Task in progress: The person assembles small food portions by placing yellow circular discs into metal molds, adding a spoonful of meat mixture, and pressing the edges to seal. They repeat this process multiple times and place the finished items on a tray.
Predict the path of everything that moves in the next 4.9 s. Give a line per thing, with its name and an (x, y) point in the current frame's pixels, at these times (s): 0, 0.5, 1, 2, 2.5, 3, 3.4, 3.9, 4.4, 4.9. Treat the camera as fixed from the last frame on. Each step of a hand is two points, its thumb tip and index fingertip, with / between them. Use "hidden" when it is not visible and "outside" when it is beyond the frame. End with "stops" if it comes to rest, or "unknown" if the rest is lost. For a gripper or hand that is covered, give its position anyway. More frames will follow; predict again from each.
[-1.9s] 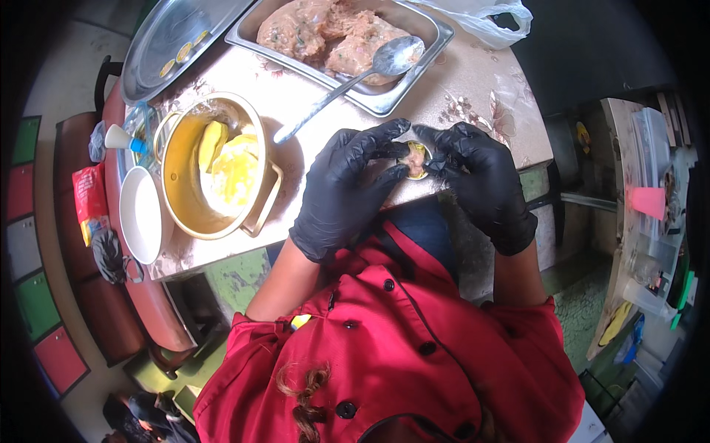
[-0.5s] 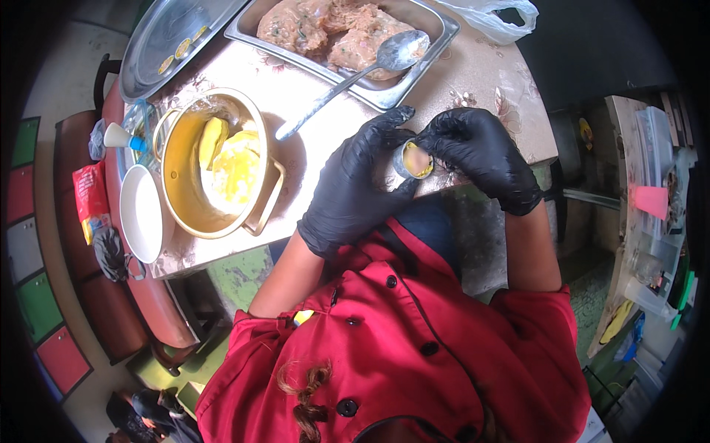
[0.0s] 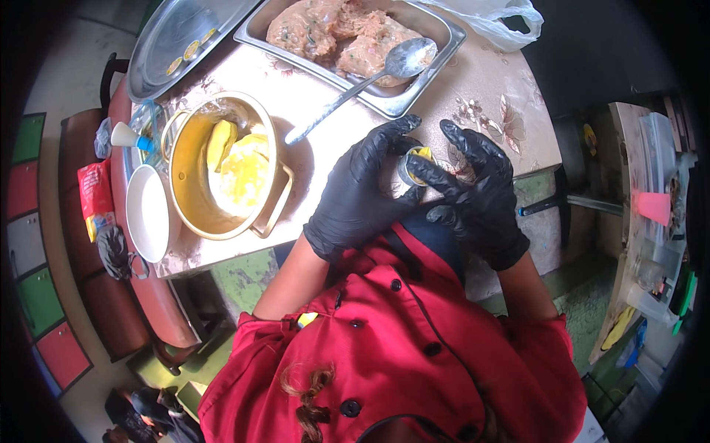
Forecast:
small metal mold: (414, 167) (413, 167) (416, 166) (416, 174) (415, 170) (418, 173) (401, 205) (355, 233) (345, 231) (337, 233)
meat-filled yellow dumpling: (419, 162) (418, 165) (419, 164) (419, 173) (419, 167) (422, 172) (410, 204) (366, 233) (353, 230) (344, 231)
left hand: (417, 187)/(415, 127) (421, 187)/(415, 140) (415, 184)/(407, 120) (413, 196)/(396, 121) (416, 195)/(397, 120) (420, 199)/(401, 120) (405, 232)/(387, 144) (365, 247)/(326, 182) (359, 250)/(308, 174) (348, 262)/(299, 162)
right hand: (424, 198)/(417, 161) (430, 197)/(428, 148) (466, 164)/(437, 139) (459, 203)/(437, 149) (423, 241)/(417, 171) (472, 226)/(438, 143) (420, 275)/(415, 182) (416, 308)/(369, 208) (371, 301)/(365, 193) (365, 282)/(359, 215)

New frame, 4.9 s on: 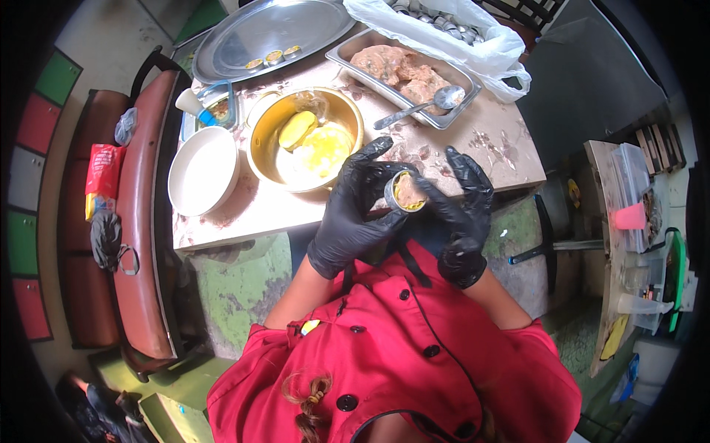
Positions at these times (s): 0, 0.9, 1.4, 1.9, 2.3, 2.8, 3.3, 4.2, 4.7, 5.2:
small metal mold: (404, 193) (433, 205) (429, 206) (461, 215) (437, 190) (444, 206) (433, 210) (423, 209) stops
meat-filled yellow dumpling: (409, 192) hidden hidden hidden (465, 208) (481, 200) (454, 201) (436, 204) (431, 206) (422, 212)
left hand: (408, 217)/(384, 140) (431, 224)/(446, 184) (427, 226)/(451, 181) (449, 223)/(480, 191) (440, 207)/(431, 159) (428, 198)/(447, 191) (415, 200)/(443, 190) (404, 205)/(432, 193) (401, 206)/(428, 197) (387, 203)/(420, 197)
right hand: (428, 223)/(426, 175) (445, 198)/(424, 185) (453, 197)/(428, 191) (468, 193)/(449, 186) (474, 203)/(450, 184) (461, 216)/(466, 175) (443, 228)/(443, 180) (435, 226)/(433, 177) (437, 222)/(435, 181) (442, 226)/(436, 184)

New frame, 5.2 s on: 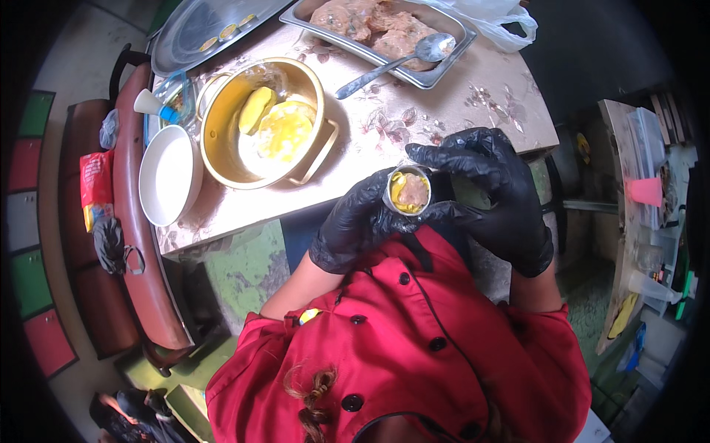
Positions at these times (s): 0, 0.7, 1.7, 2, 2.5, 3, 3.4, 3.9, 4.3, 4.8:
small metal mold: (406, 192) (410, 202) (410, 187) (411, 185) (396, 193) (365, 190) outside (263, 3) (267, 9) (272, 9)
meat-filled yellow dumpling: (409, 192) (410, 203) (411, 187) (410, 185) (395, 194) (371, 190) outside outside (266, 2) (269, 7)
left hand: (365, 184)/(406, 172) (394, 177)/(428, 170) (386, 170)/(417, 169) (393, 176)/(423, 169) (364, 182)/(405, 172) (339, 177)/(387, 140) (407, 209)/(424, 180) (417, 223)/(437, 193) (419, 224)/(437, 192) (411, 226)/(432, 193)
right hand: (430, 214)/(419, 164) (418, 233)/(397, 178) (424, 250)/(407, 155) (418, 263)/(411, 160) (379, 253)/(384, 170) (350, 211)/(353, 111) (272, 4)/outside (274, 26)/(283, 11) (287, 18)/(281, 9) (284, 5)/outside

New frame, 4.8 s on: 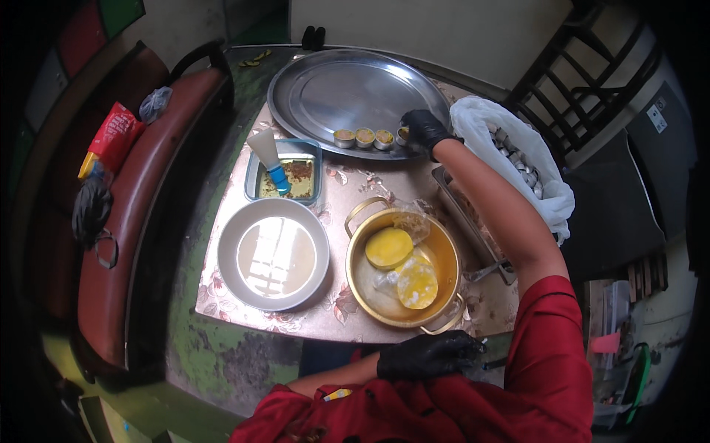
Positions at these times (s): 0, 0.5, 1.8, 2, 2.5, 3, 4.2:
small metal mold: hidden hidden (459, 359) (400, 358) (355, 331) (359, 333) (232, 184)
oil brush bottle with blue tip: (268, 157) (268, 157) (268, 157) (268, 157) (283, 143) (296, 129) (352, 107)
left hand: (464, 368)/(481, 348) (454, 362)/(468, 348) (437, 364)/(444, 326) (388, 360)/(412, 319) (344, 337)/(359, 309) (350, 342)/(366, 309) (229, 203)/(240, 170)
right hand: (405, 134)/(402, 123) (433, 114)/(427, 106) (476, 351)/(480, 343) (413, 346)/(414, 332) (265, 150)/(285, 123) (298, 138)/(304, 107) (365, 88)/(363, 93)

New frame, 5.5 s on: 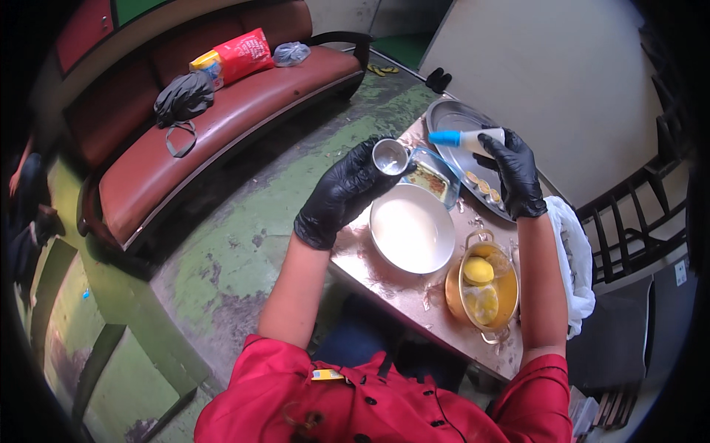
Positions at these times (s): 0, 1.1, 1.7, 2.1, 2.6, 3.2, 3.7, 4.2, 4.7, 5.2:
small metal mold: (389, 156) (342, 213) (367, 234) (415, 265) (499, 341) (501, 361) (508, 371) (502, 347) hidden hidden
oil brush bottle with blue tip: (472, 140) (448, 175) (441, 170) stops
left hand: (386, 174)/(393, 145) (329, 216)/(344, 195) (346, 233)/(367, 210) (414, 273)/(422, 235) (494, 361)/(516, 323) (505, 379)/(525, 351) (488, 385)/(511, 378) (483, 371)/(496, 361) (488, 372)/(502, 359) (494, 379)/(504, 362)
right hand: (480, 137)/(478, 130) (453, 163)/(460, 163) (447, 160)/(452, 162) (494, 164)/(500, 150) (481, 378)/(503, 340) (505, 386)/(518, 369) (517, 380)/(523, 369) (504, 352)/(519, 344) (487, 303)/(490, 284) (488, 304)/(490, 292)

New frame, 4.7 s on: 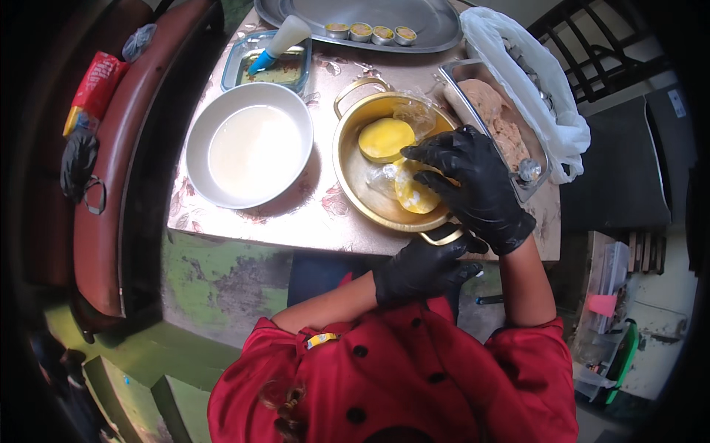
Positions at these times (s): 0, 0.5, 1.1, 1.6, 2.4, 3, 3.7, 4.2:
round yellow wrapper: (416, 188) (423, 191) (422, 184) (467, 194) (296, 230) (306, 229) (326, 217) (324, 215)
left hand: (472, 269)/(483, 247) (483, 277)/(488, 250) (480, 283)/(488, 260) (417, 308)/(441, 285) (284, 238)/(305, 224) (313, 255)/(306, 221) (313, 228)/(325, 204) (325, 237)/(326, 199)
right hand: (426, 180)/(414, 153) (431, 178)/(423, 162) (450, 183)/(447, 165) (495, 177)/(488, 159) (297, 170)/(305, 136) (326, 289)/(320, 224) (294, 180)/(296, 132) (308, 241)/(315, 171)

